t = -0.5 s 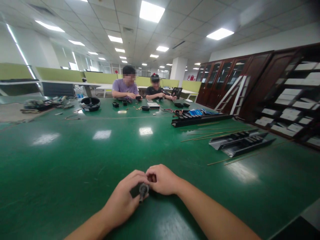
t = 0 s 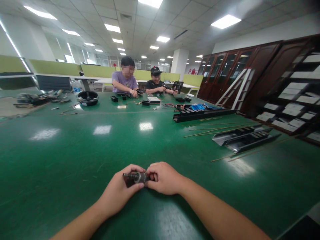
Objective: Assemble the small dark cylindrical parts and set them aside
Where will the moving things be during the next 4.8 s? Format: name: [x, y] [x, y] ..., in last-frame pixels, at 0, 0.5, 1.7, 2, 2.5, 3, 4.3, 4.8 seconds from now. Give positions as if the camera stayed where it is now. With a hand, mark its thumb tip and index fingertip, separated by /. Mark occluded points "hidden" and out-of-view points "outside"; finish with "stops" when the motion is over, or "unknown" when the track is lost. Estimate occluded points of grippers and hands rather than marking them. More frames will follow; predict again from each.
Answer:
small dark cylindrical part with metal collar: [138, 178] [132, 166] [139, 175] [139, 175] [139, 174] [139, 173] stops
left hand: [143, 184]/[144, 174] [135, 169]/[136, 159] [136, 179]/[139, 174] [137, 180]/[139, 173] [138, 179]/[139, 169] [138, 177]/[140, 169] [138, 178]/[138, 168] [138, 177]/[138, 167]
right hand: [147, 185]/[147, 183] [146, 187]/[146, 182] [146, 182]/[144, 173] [145, 180]/[143, 174] [145, 178]/[143, 175] [145, 178]/[144, 175] [147, 176]/[146, 173] [149, 174]/[148, 172]

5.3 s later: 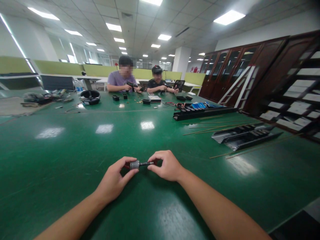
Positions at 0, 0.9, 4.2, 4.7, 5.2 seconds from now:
right hand: [149, 167]/[148, 165] [151, 164]/[150, 162] [145, 183]/[144, 177] stops

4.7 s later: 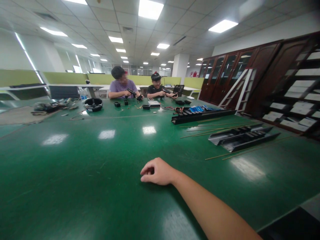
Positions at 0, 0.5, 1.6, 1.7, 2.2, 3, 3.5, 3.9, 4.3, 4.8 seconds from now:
small dark cylindrical part with metal collar: hidden [81, 160] [130, 174] [131, 174] [131, 163] [133, 169] [134, 172] stops
right hand: [141, 181]/[141, 176] [141, 182]/[141, 176] [141, 182]/[139, 174] [141, 183]/[139, 175] [141, 183]/[140, 175] [141, 178]/[141, 170] stops

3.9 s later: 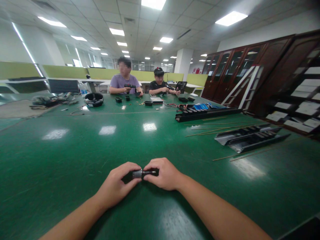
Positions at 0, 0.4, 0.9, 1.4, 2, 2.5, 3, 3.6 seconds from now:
left hand: [139, 178]/[141, 171] [138, 179]/[140, 170] [139, 177]/[140, 169] [138, 178]/[139, 169] [138, 177]/[139, 169] [137, 176]/[139, 167] [136, 175]/[137, 166] [135, 174]/[136, 165]
right hand: [145, 179]/[143, 173] [146, 179]/[144, 174] [146, 177]/[145, 173] [147, 177]/[145, 173] [146, 176]/[146, 172] [148, 174]/[147, 172] [148, 173]/[147, 170] [150, 171]/[149, 169]

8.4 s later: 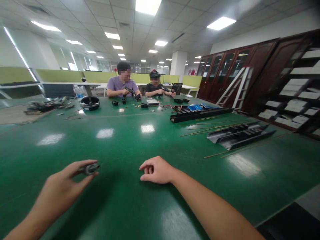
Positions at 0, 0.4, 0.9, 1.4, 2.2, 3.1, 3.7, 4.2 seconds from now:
small dark cylindrical part with metal collar: [91, 169] [130, 170] [133, 172] [133, 172] [133, 171] [134, 171] [130, 167] [133, 168]
left hand: [105, 173]/[105, 161] [132, 174]/[136, 162] [132, 178]/[134, 170] [134, 178]/[134, 170] [134, 175]/[135, 169] [133, 175]/[135, 165] [130, 171]/[133, 161] [132, 172]/[133, 164]
right hand: [141, 181]/[140, 172] [139, 181]/[138, 166] [139, 181]/[137, 169] [139, 176]/[137, 172] [140, 176]/[138, 173] [139, 178]/[137, 172] [137, 184]/[135, 178] [138, 176]/[137, 167]

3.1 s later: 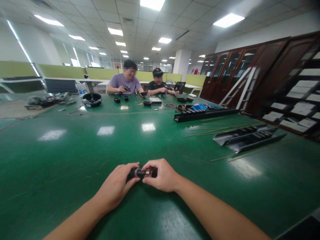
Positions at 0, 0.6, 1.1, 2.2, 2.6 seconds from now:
right hand: [144, 182]/[142, 175] [142, 188]/[139, 181] [143, 180]/[141, 169] [144, 178]/[141, 174] [144, 178]/[142, 175]

